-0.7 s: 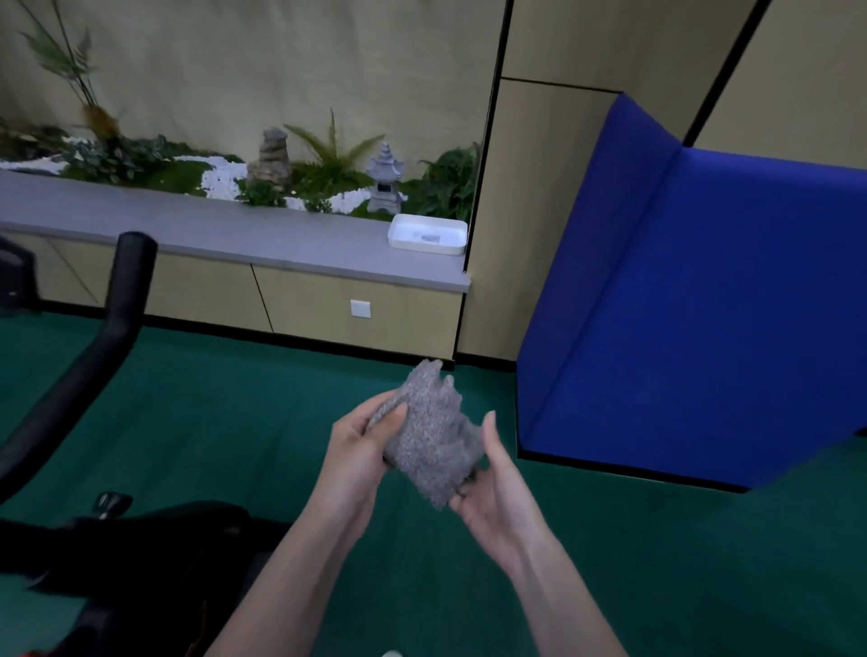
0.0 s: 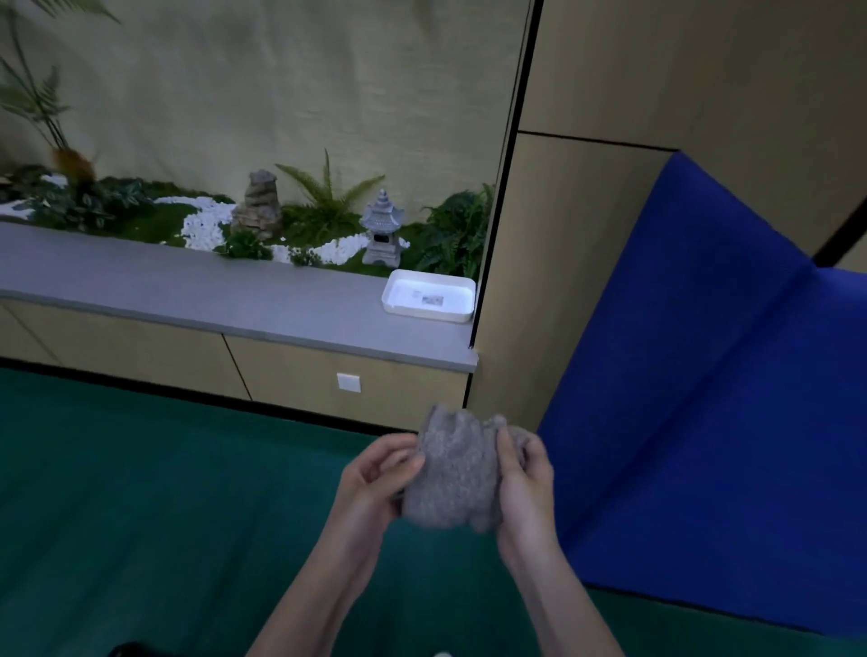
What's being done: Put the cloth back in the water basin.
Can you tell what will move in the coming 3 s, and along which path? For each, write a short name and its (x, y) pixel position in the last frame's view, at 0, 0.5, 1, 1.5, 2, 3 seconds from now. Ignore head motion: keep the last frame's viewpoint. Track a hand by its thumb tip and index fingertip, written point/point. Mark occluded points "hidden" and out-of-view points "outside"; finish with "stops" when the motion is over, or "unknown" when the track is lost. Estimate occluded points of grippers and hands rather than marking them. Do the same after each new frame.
gray cloth: (458, 470) (454, 334) (399, 257) (407, 220) (420, 235) (427, 293)
left hand: (431, 457)/(432, 450) (411, 309)/(416, 313) (386, 219)/(389, 224) (392, 197)/(392, 193) (406, 220)/(406, 221) (417, 283)/(413, 284)
right hand: (499, 428)/(488, 434) (488, 305)/(484, 301) (427, 249)/(403, 266) (428, 212)/(424, 216) (438, 230)/(435, 225) (442, 287)/(444, 285)

